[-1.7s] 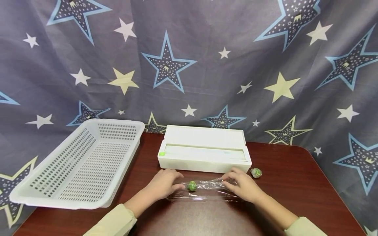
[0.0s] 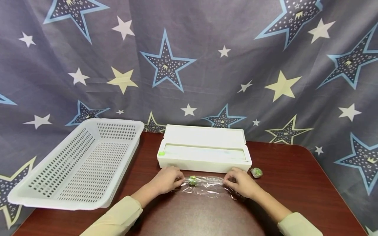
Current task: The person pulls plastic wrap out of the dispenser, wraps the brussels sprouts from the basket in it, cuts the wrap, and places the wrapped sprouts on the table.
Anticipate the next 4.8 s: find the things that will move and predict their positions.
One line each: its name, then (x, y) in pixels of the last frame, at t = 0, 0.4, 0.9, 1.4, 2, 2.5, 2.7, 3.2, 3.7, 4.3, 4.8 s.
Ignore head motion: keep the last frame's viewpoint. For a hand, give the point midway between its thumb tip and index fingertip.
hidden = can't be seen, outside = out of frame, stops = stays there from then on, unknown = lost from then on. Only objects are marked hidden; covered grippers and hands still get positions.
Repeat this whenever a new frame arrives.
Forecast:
green brussels sprout: (193, 181) (193, 173) (194, 182) (194, 190) (194, 191) (193, 183) (193, 188) (194, 187) (193, 186) (194, 187) (195, 189)
clear plastic wrap sheet: (203, 186) (204, 180) (205, 186) (206, 194) (206, 195) (205, 185) (205, 190) stops
left hand: (180, 181) (180, 174) (179, 183) (179, 190) (180, 194) (178, 186) (179, 190) (181, 189) (180, 186) (192, 186) (191, 190)
right hand: (220, 182) (221, 177) (223, 187) (224, 195) (225, 198) (226, 187) (226, 193) (224, 193) (225, 189) (222, 194) (229, 190)

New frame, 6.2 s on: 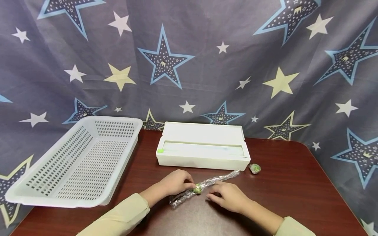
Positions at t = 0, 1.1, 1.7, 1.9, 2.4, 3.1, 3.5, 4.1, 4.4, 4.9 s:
green brussels sprout: (197, 189) (196, 190) (194, 191) (193, 191) (192, 192) (191, 194) (190, 194) (190, 197) stops
clear plastic wrap sheet: (204, 186) (200, 185) (197, 186) (195, 187) (193, 189) (190, 193) (189, 195) (189, 204) (191, 209) (186, 212)
left hand: (191, 186) (188, 191) (188, 191) (186, 191) (185, 193) (183, 190) (181, 191) (185, 192) (186, 192) (184, 195)
right hand: (204, 195) (193, 193) (192, 193) (191, 193) (189, 192) (189, 194) (191, 190) (189, 193) stops

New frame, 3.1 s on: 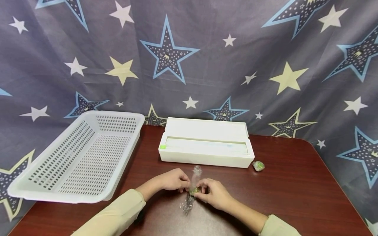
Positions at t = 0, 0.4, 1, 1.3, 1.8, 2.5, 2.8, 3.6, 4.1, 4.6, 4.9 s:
green brussels sprout: (194, 191) (193, 191) (193, 195) (193, 195) (192, 196) (194, 194) (198, 191) (199, 194) (201, 196) (198, 200) (198, 202)
clear plastic wrap sheet: (193, 190) (191, 192) (192, 201) (193, 206) (189, 209) (193, 209) (198, 207) (210, 208) (212, 209) (213, 210) (214, 212)
left hand: (186, 187) (184, 187) (188, 189) (189, 189) (187, 192) (188, 192) (191, 189) (193, 190) (194, 193) (193, 199) (194, 201)
right hand: (192, 191) (194, 187) (192, 191) (191, 192) (190, 193) (191, 191) (194, 189) (196, 192) (199, 193) (196, 193) (196, 199)

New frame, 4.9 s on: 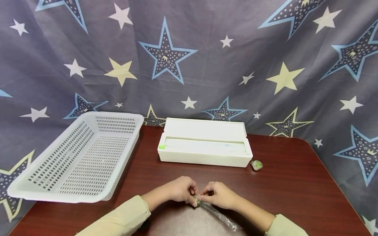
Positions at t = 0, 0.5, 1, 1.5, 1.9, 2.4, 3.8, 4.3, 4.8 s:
green brussels sprout: (197, 201) (202, 201) (207, 198) (207, 198) (208, 197) (207, 195) (212, 197) (214, 197) (219, 198)
clear plastic wrap sheet: (213, 211) (216, 209) (213, 214) (207, 214) (209, 213) (210, 208) (219, 206) (220, 205) (224, 205)
left hand: (193, 200) (196, 203) (202, 199) (202, 198) (203, 197) (200, 193) (208, 198) (209, 199) (215, 199)
right hand: (195, 198) (199, 199) (206, 200) (206, 195) (205, 196) (204, 194) (208, 195) (211, 196) (217, 197)

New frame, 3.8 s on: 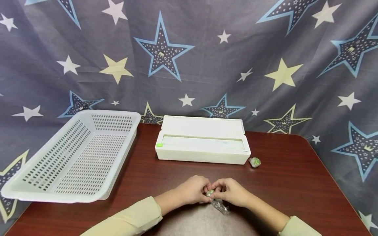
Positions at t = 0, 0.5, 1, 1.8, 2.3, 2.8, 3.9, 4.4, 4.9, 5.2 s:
green brussels sprout: (210, 195) (212, 195) (217, 196) (218, 198) (222, 199) (223, 200) (222, 194) (220, 194) (215, 191) (215, 191)
clear plastic wrap sheet: (217, 203) (218, 203) (222, 203) (222, 203) (222, 200) (224, 201) (222, 195) (220, 195) (215, 192) (215, 192)
left hand: (206, 196) (208, 197) (213, 197) (215, 197) (215, 202) (217, 202) (216, 197) (215, 195) (210, 194) (210, 193)
right hand: (206, 193) (209, 194) (215, 195) (217, 198) (220, 199) (221, 199) (219, 193) (217, 193) (212, 188) (212, 187)

